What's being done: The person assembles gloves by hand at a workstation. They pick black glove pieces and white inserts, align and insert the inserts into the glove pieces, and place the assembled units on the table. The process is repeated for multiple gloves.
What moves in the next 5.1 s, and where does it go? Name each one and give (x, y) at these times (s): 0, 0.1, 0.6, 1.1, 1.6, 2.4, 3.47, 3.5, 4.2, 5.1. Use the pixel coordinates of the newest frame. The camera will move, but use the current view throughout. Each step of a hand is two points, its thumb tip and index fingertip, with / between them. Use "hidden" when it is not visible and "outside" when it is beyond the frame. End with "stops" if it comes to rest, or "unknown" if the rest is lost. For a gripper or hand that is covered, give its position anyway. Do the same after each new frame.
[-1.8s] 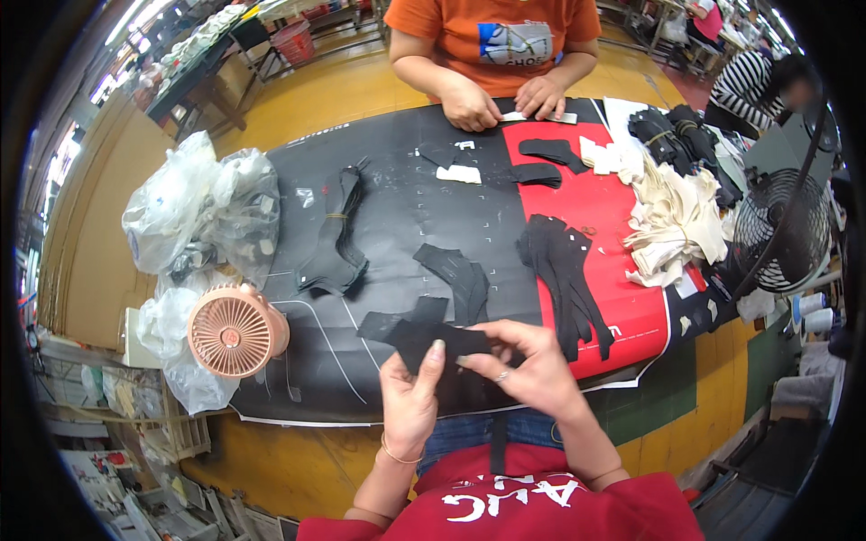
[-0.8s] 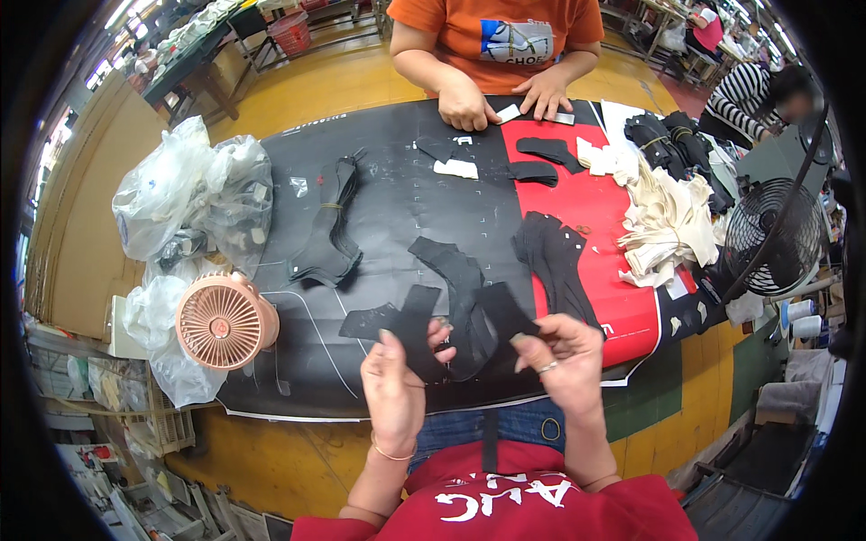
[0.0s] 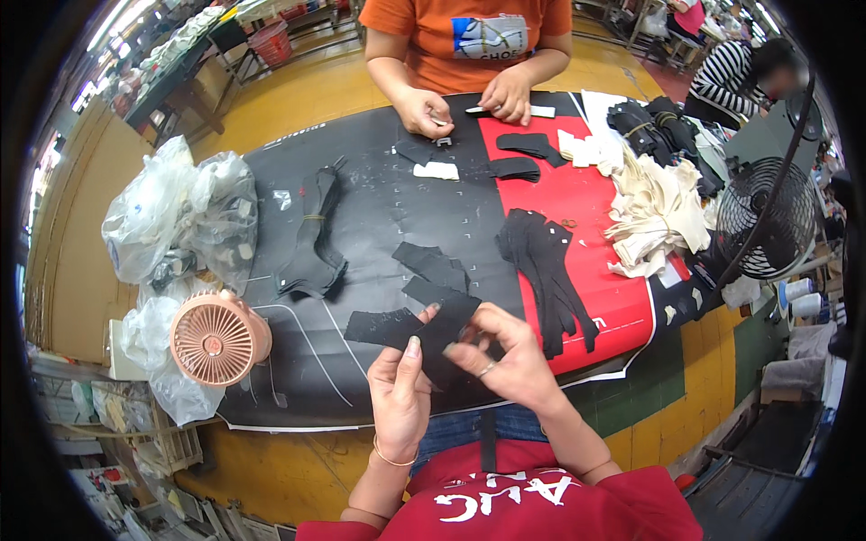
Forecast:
pink desk fan: (218, 338) (218, 338) (218, 338) (218, 338) (218, 338) (218, 310) stops
small stack of black fabric pieces: (441, 270) (441, 270) (441, 270) (441, 270) (441, 270) (441, 270) (434, 270) (435, 268) (389, 251) (382, 253)
thick stack of black fabric pieces: (539, 253) (539, 253) (539, 253) (539, 253) (539, 253) (539, 253) (536, 252) (538, 251) (528, 255) (515, 225)
curved black fabric piece: (444, 333) (451, 331) (446, 308) hidden hidden hidden hidden hidden hidden hidden
curved black fabric piece: (395, 330) (397, 331) (391, 334) (432, 306) (434, 305) (434, 305) hidden hidden hidden hidden
left hand: (410, 343)/(426, 321) (415, 344)/(430, 319) (374, 344)/(405, 318) (366, 364)/(327, 315) (205, 347)/(172, 331) (202, 324)/(192, 335) (487, 314)/(475, 274) (482, 310)/(473, 272) (401, 279)/(412, 246) (520, 267)/(495, 205)
right hand: (449, 354)/(449, 326) (444, 348)/(447, 334) (560, 257)/(581, 233) (449, 349)/(447, 330) (481, 318)/(487, 298) (502, 334)/(510, 309) (521, 303)/(546, 261) (516, 302)/(545, 257) (539, 298)/(524, 272) (549, 291)/(554, 263)

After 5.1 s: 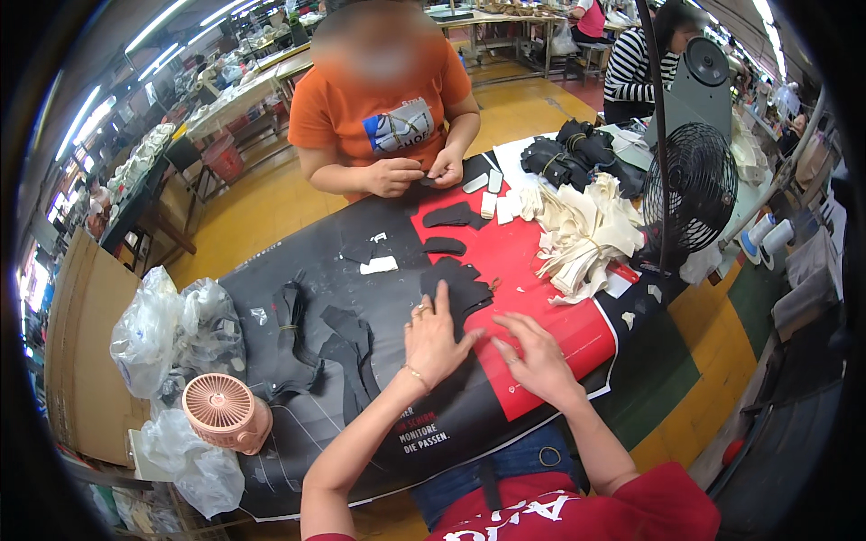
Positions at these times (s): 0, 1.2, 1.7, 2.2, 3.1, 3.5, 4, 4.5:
small stack of black fabric pieces: (350, 346) (438, 401) (465, 377) (454, 314) (455, 302) stops
thick stack of black fabric pieces: (456, 293) (412, 294) (363, 322) (379, 299) (372, 309) stops
rubber-banded bundle of black fabric pieces: (288, 344) (288, 344) (288, 344) (288, 344) (288, 335) (250, 312) (258, 330) (258, 330)
left hand: (473, 328)/(436, 281) (436, 444)/(424, 410) (460, 385)/(430, 357) (381, 312)/(370, 284) (297, 338)/(272, 334) (263, 326)/(236, 301) (576, 272)/(572, 243) (591, 264)/(581, 241)
right hand: (499, 341)/(498, 316) (427, 309)/(417, 285) (388, 334)/(386, 289) (483, 341)/(460, 320) (481, 312)/(458, 310) (481, 309)/(461, 297) (604, 245)/(621, 230) (622, 251)/(629, 245)

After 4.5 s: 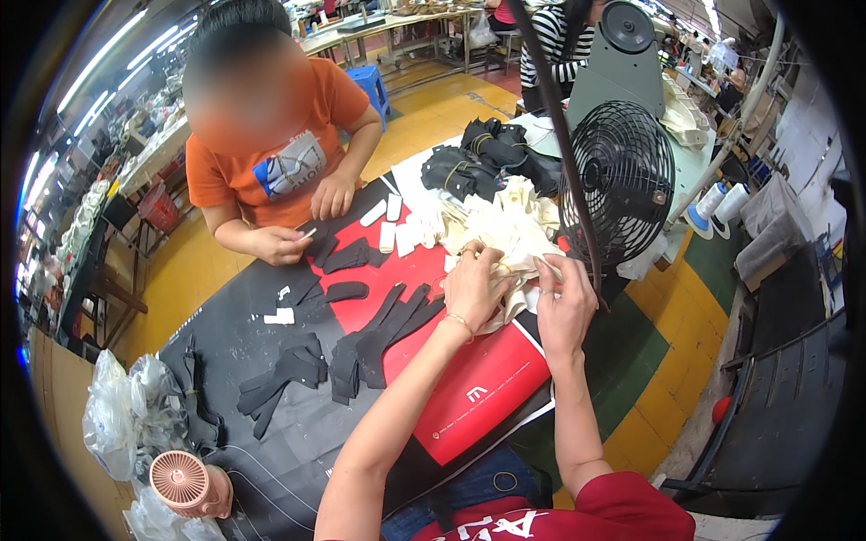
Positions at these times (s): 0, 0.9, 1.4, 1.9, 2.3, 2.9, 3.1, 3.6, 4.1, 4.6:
curved white insert: hidden (417, 385) (422, 394) (405, 410) (420, 415) (423, 412) (424, 410) (499, 341) (518, 341) (435, 377)
curved white insert: hidden hidden hidden hidden hidden hidden hidden (376, 432) (229, 516) (304, 479)
left hand: (511, 280)/(497, 257) (411, 399)/(420, 381) (376, 432)/(398, 417) (398, 446)/(404, 443) (422, 448)/(424, 441) (424, 447)/(425, 441) (424, 441)/(427, 437) (356, 460)/(363, 461) (207, 530)/(209, 517) (261, 495)/(285, 493)
right hand: (539, 266)/(547, 258) (427, 380)/(436, 331) (437, 418)/(424, 406) (426, 449)/(413, 431) (435, 443)/(428, 432) (436, 435)/(432, 429) (435, 433)/(433, 428) (540, 330)/(528, 332) (552, 323)/(538, 324) (438, 410)/(439, 391)

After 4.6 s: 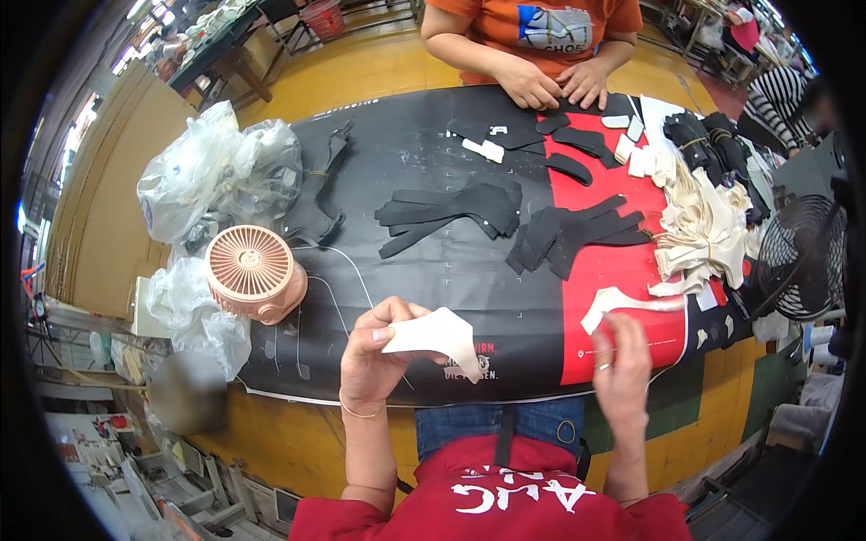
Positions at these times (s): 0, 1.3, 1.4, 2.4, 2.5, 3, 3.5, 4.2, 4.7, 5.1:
curved white insert: (444, 331) (521, 335) (519, 335) (496, 331) (495, 327) (452, 321) (629, 350) (616, 336) (626, 350) (620, 331)
curved white insert: hidden hidden hidden (517, 334) (523, 330) (668, 324) (709, 355) (688, 354) (685, 341) (649, 340)
left hand: (374, 328)/(401, 336) (527, 359)/(514, 344) (534, 358)/(515, 337) (473, 330)/(495, 331) (458, 322)/(481, 325) (385, 307)/(417, 310) (623, 367)/(640, 357) (600, 354)/(624, 342) (616, 371)/(610, 360) (616, 339)/(628, 318)
right hand: (599, 332)/(609, 315) (554, 339)/(522, 334) (553, 338)/(524, 333) (550, 336)/(534, 335) (562, 330)/(545, 328) (710, 338)/(695, 318) (754, 386)/(744, 366) (695, 354)/(717, 327) (698, 336)/(697, 321) (670, 325)/(656, 291)

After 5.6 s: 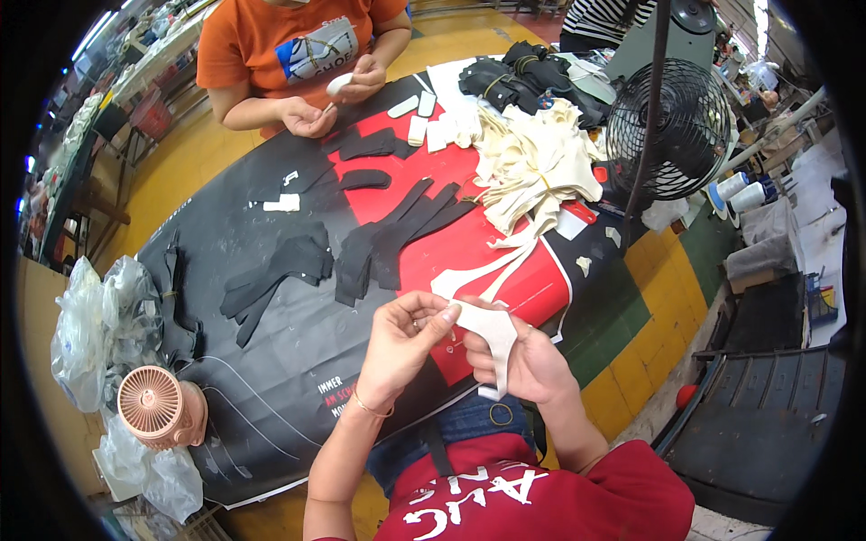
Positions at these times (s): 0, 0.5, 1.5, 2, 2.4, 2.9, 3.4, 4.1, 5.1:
curved white insert: (497, 329) (458, 344) (474, 330) (471, 335) (468, 269) (477, 272) (485, 274) stops
small bunch of white inserts: hidden hidden hidden hidden hidden hidden hidden (694, 267) (368, 359)
left hand: (453, 311)/(453, 309) (452, 361)/(458, 344) (454, 353)/(458, 335) (438, 344)/(445, 336) (383, 320)/(386, 308) (511, 247)/(518, 229) (535, 203)/(535, 172) (537, 205)/(536, 167) (373, 383)/(343, 340)
right hand: (500, 310)/(463, 309) (463, 357)/(466, 349) (464, 354)/(470, 349) (472, 321)/(493, 289) (488, 284)/(478, 247) (573, 195)/(598, 174) (563, 180)/(577, 181) (682, 264)/(684, 266) (394, 368)/(385, 383)

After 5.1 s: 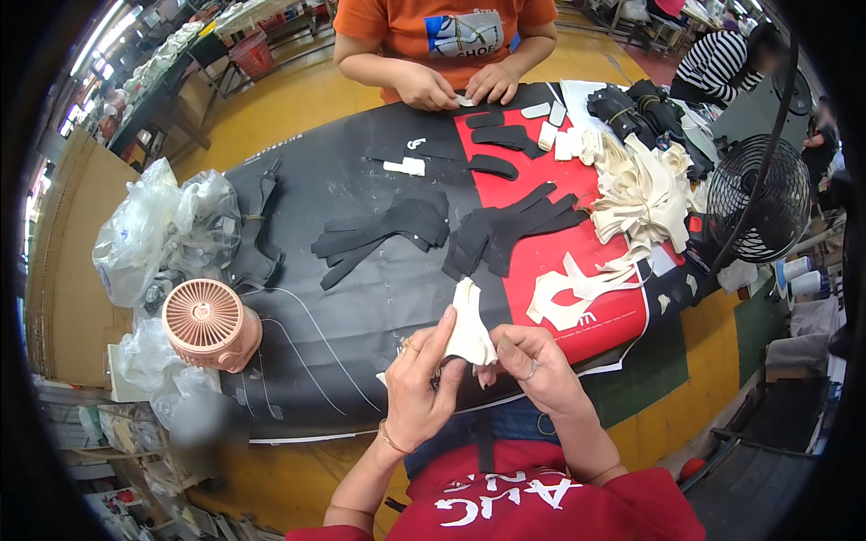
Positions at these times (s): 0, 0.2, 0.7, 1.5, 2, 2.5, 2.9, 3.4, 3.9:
small bunch of white inserts: (470, 331) (477, 342) (459, 336) (499, 306) (524, 282) (634, 126) (684, 115) hidden hidden
left hand: (463, 357)/(449, 308) (491, 386)/(466, 320) (419, 337)/(450, 330) (474, 331)/(492, 299) (515, 292)/(525, 280) (627, 147)/(627, 125) (667, 126)/(671, 113) (661, 176)/(651, 161) (635, 196)/(630, 195)
right hand: (498, 345)/(478, 359) (485, 354)/(476, 363) (513, 380)/(519, 384) (579, 332)/(549, 337) (590, 306)/(584, 297) (656, 258)/(663, 245) (643, 244)/(651, 224) (640, 252)/(648, 226) (650, 247)/(656, 214)

